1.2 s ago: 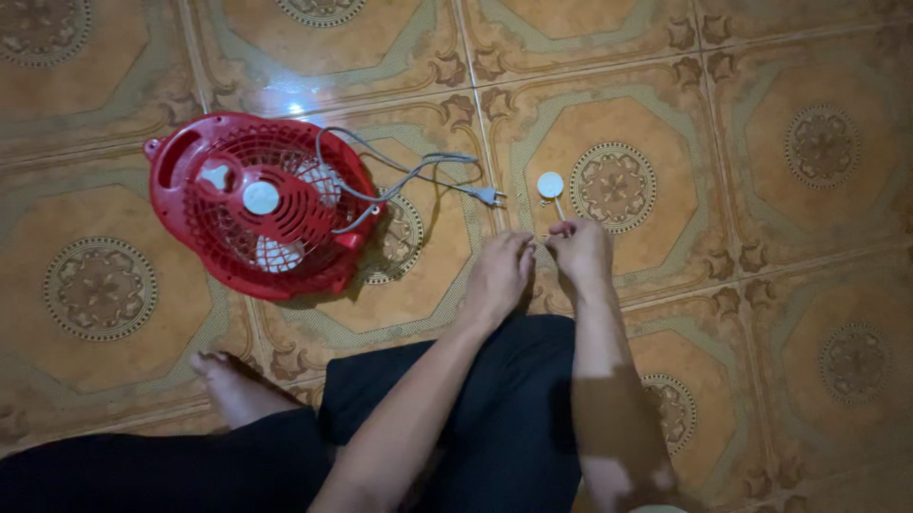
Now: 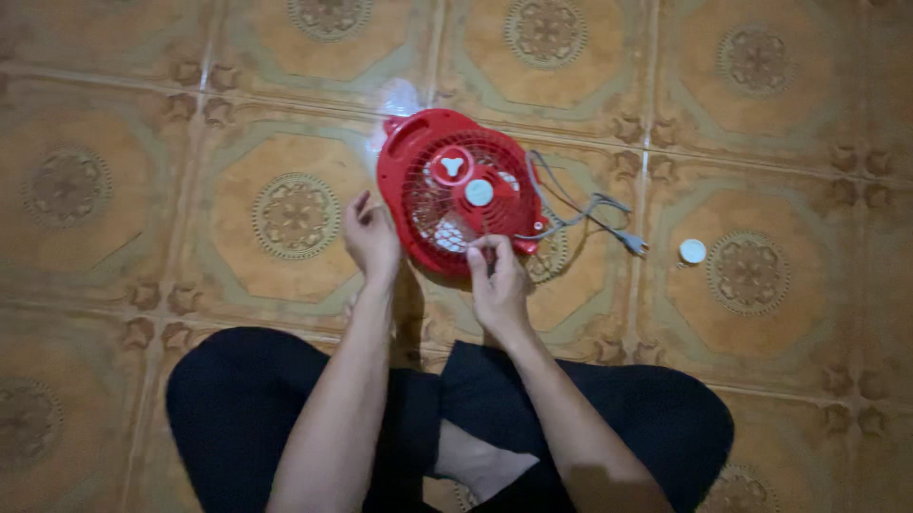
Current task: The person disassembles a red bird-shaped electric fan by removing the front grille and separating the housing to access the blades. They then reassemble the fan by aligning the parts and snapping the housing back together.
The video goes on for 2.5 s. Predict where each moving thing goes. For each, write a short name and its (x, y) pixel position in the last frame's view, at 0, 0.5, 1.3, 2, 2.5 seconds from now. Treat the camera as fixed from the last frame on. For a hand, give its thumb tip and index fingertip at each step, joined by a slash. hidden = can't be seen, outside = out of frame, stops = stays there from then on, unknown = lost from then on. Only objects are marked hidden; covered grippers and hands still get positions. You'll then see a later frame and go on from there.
small thin screwdriver: hidden hidden hidden (433, 270) (455, 247)
left hand: (373, 204)/(363, 193) (403, 230)/(380, 217) (457, 279)/(446, 275) (417, 268)/(412, 257) (419, 268)/(413, 259)
right hand: (473, 248)/(479, 245) (491, 236)/(497, 234) (498, 253)/(501, 247) (438, 279)/(439, 267) (462, 279)/(457, 247)

